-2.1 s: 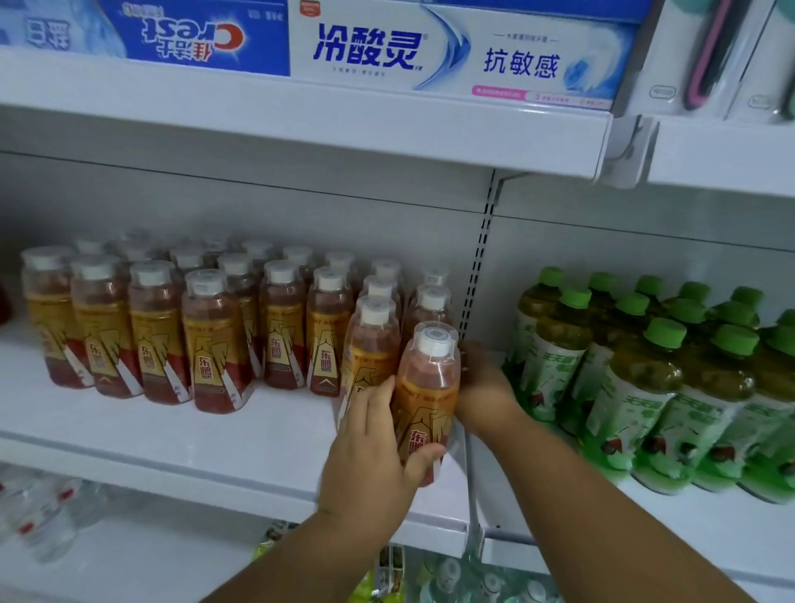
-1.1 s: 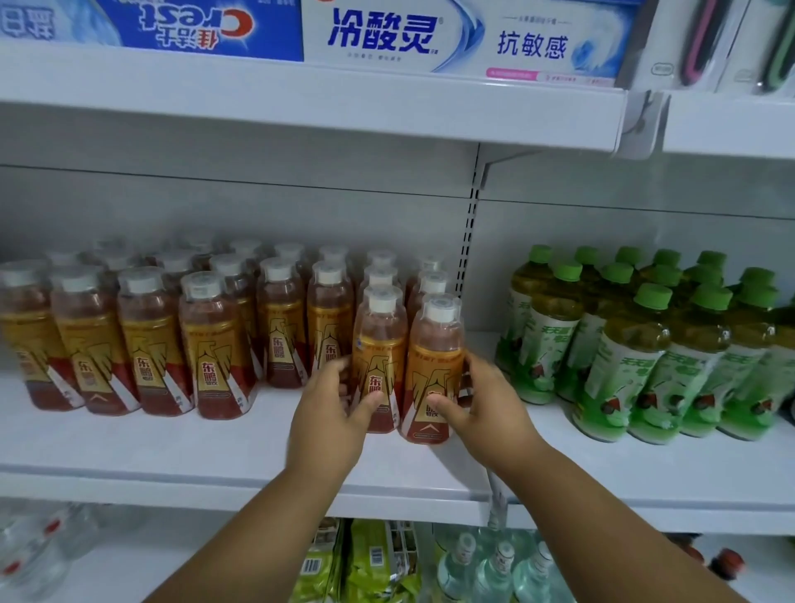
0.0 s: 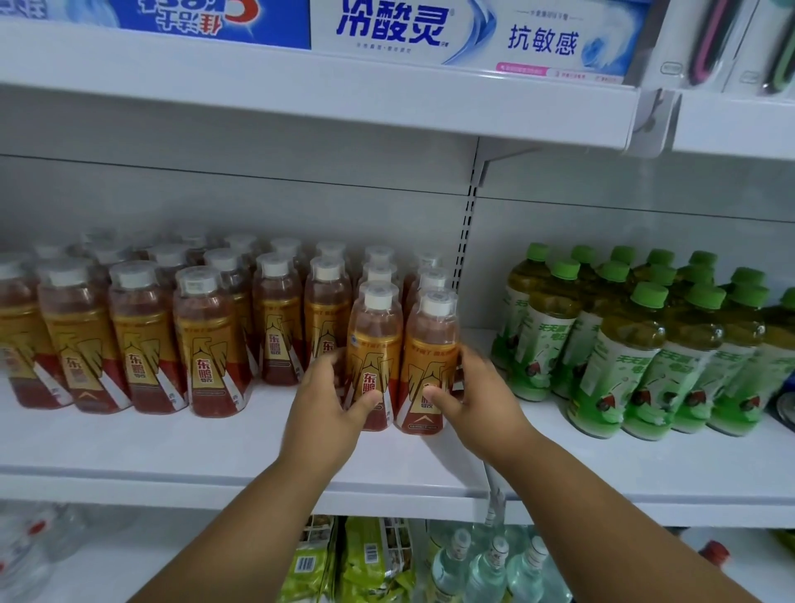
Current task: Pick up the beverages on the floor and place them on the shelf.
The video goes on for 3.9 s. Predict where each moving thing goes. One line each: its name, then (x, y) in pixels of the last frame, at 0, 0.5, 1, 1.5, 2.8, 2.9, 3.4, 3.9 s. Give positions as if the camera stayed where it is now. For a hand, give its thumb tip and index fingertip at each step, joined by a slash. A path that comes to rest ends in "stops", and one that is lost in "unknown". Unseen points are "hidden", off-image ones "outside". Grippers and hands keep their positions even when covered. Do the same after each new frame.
left hand: (376, 391)/(345, 350) (370, 385)/(339, 352) outside unknown
right hand: (424, 384)/(431, 349) (439, 375)/(453, 359) outside unknown

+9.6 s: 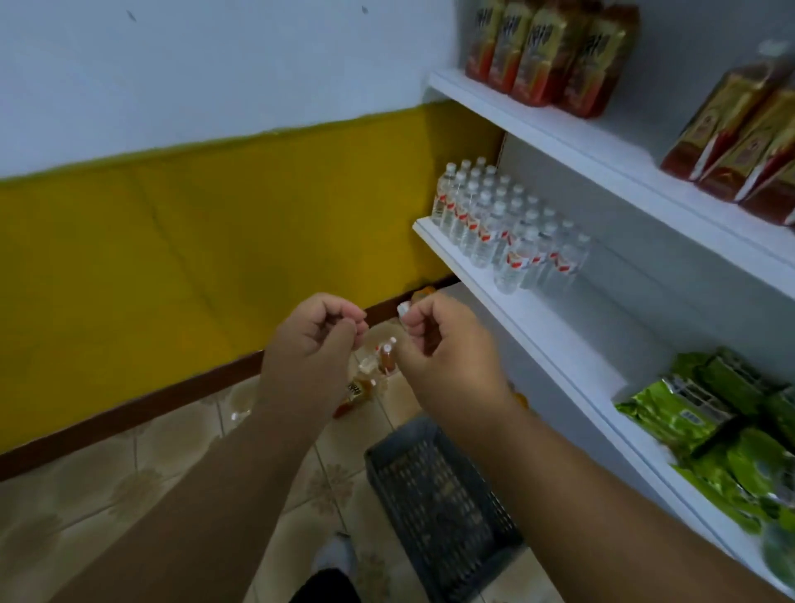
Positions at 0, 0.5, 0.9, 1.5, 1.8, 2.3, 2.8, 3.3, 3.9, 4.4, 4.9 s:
small gold-label Dongpeng drink bottle: (386, 357) (386, 357) (386, 357) (386, 357) (386, 352) (381, 360) (341, 301) (337, 178) (360, 108) (472, 222) (773, 202)
left hand: (346, 321)/(366, 321) (256, 232)/(261, 237) (314, 244)/(311, 242) (363, 309)/(366, 303) (369, 330)/(371, 329) (359, 336)/(362, 333) (344, 259)/(354, 282) (326, 121)/(348, 161) (320, 14)/(379, 76) (459, 83)/(540, 189) (738, 202)/(782, 162)
right hand: (399, 338)/(404, 335) (277, 250)/(274, 246) (322, 245)/(324, 240) (361, 319)/(374, 315) (375, 340)/(388, 337) (382, 349)/(391, 343) (363, 253)/(364, 263) (355, 128)/(345, 144) (370, 1)/(373, 46) (470, 33)/(533, 119) (784, 114)/outside

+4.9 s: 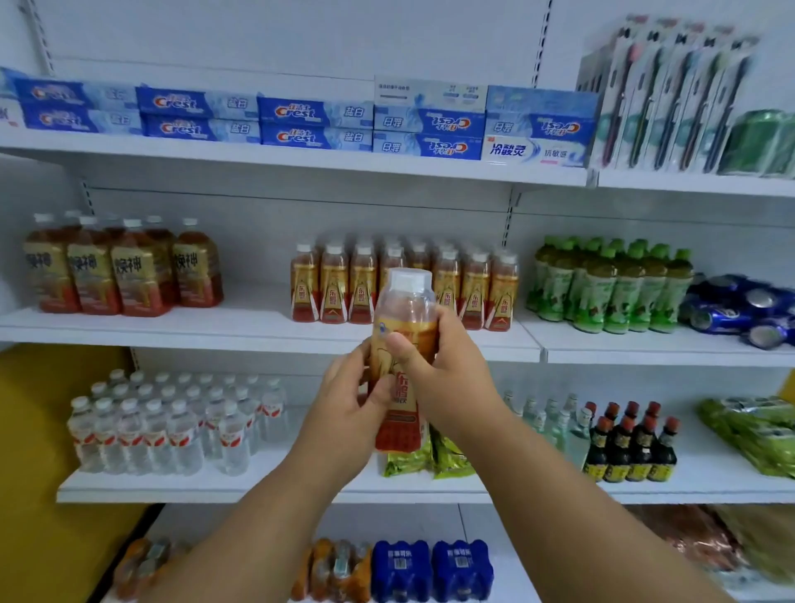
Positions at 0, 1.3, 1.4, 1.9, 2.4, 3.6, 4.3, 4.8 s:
small gold-label Dongpeng drink bottle: (402, 361) (425, 280) (424, 278) (423, 280) (424, 274) (404, 292) hidden hidden
left hand: (391, 366)/(387, 338) (415, 317)/(404, 299) (415, 315)/(408, 302) (416, 314)/(411, 306) (409, 295)/(412, 308) (215, 425)/(215, 421) outside outside
right hand: (384, 333)/(400, 313) (422, 291)/(432, 295) (423, 293)/(431, 296) (427, 303)/(429, 308) (425, 299)/(426, 303) (240, 414)/(261, 411) outside outside

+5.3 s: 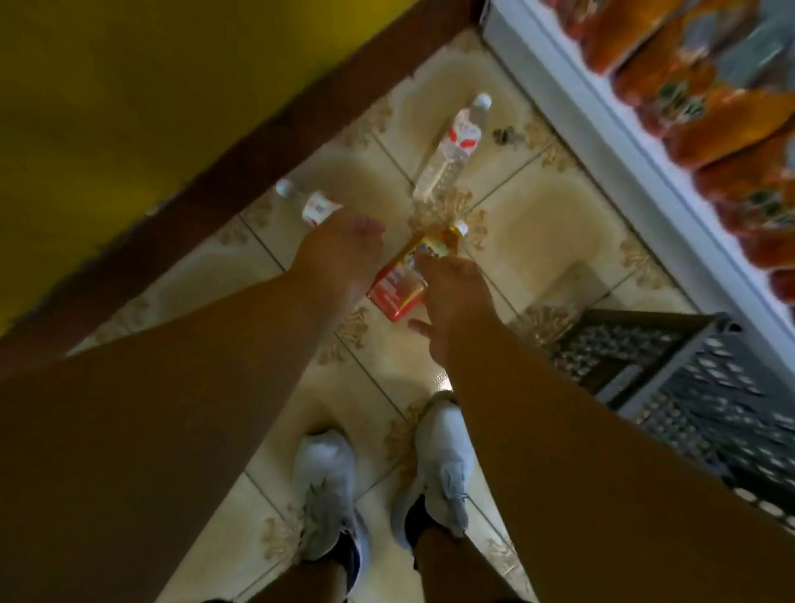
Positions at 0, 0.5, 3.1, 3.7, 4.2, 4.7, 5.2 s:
right hand: (414, 253)/(427, 256) (444, 260)/(418, 268) unknown

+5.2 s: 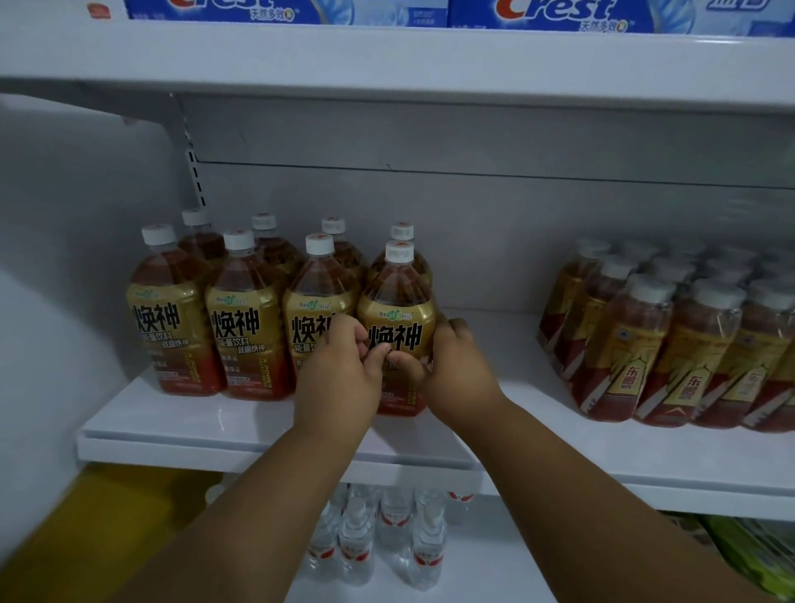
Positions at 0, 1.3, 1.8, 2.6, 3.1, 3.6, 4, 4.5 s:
large gold and red Huanshen bottle: (396, 332) outside stops
right hand: (390, 350)/(424, 315) outside outside outside outside outside unknown

